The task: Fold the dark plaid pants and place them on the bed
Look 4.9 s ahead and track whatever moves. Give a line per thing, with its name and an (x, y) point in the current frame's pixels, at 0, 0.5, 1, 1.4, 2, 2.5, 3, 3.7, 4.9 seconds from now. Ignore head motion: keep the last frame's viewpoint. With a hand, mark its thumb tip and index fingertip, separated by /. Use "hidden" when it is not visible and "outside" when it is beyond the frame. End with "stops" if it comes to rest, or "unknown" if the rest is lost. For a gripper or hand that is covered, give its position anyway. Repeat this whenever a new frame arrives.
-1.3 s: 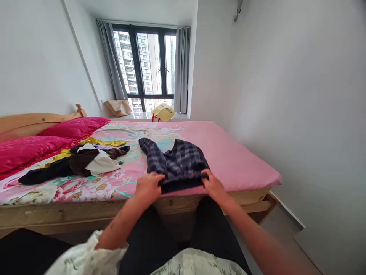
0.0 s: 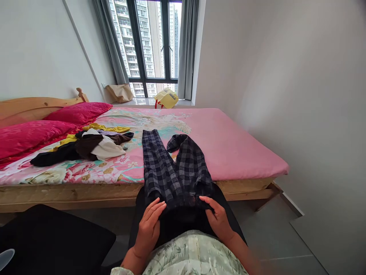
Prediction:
dark plaid pants: (177, 177) (176, 186) (173, 185) (173, 185) (173, 195) (169, 185) (171, 181) (171, 181) (182, 188)
left hand: (156, 215)/(167, 204) (157, 240)/(163, 228) (147, 233)/(157, 226) (149, 227)/(157, 218) (143, 246)/(151, 235) (160, 179)/(159, 185) (174, 196)/(175, 184) (170, 194)/(172, 187) (195, 223)/(203, 222)
right hand: (208, 208)/(199, 197) (207, 226)/(199, 211) (214, 223)/(201, 212) (218, 224)/(202, 217) (211, 237)/(202, 226) (182, 179)/(181, 185) (181, 212)/(176, 184) (179, 206)/(175, 192) (209, 197)/(208, 193)

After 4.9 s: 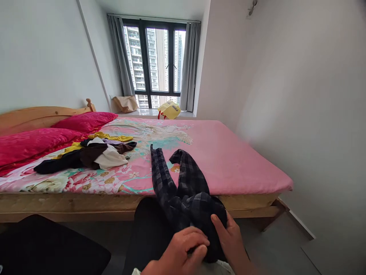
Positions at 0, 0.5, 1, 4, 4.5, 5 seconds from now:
dark plaid pants: (186, 202) (214, 214) (221, 164) (232, 146) (190, 169) (189, 175)
right hand: (213, 214)/(212, 210) (278, 226)/(267, 208) (266, 136)/(280, 118) unknown

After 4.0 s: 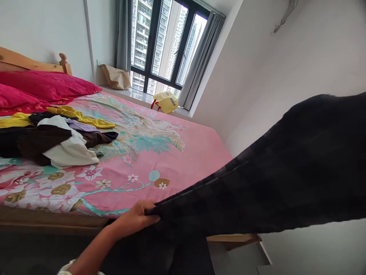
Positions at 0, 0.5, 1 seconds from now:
dark plaid pants: (252, 195) (180, 191) (176, 195)
left hand: (162, 219)/(159, 225) (121, 175)/(124, 169) (146, 199)/(147, 182)

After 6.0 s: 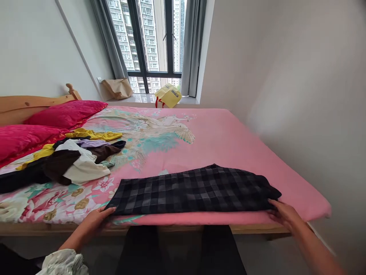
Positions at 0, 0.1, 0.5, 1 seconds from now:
right hand: (269, 198)/(275, 196) (274, 197)/(283, 195) (194, 191)/(190, 185) (203, 177)/(202, 170)

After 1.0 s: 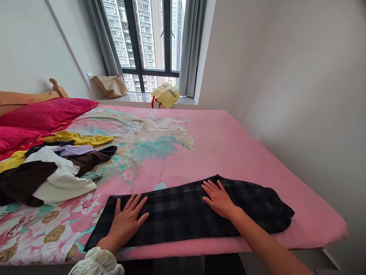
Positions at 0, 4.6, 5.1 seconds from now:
dark plaid pants: (192, 212) (197, 228) (198, 221)
left hand: (143, 213)/(144, 198) outside unknown
right hand: (207, 193)/(205, 184) (232, 210)/(231, 214) (234, 206)/(232, 212)

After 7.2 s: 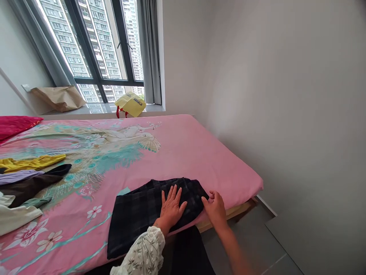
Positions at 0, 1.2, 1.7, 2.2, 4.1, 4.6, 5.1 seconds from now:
dark plaid pants: (154, 212) (124, 225) (146, 221) (147, 220) (171, 200) (175, 202) (176, 202)
right hand: (203, 196)/(208, 193) (101, 216)/(105, 199) (133, 232)/(139, 219) (132, 231)/(138, 220) unknown

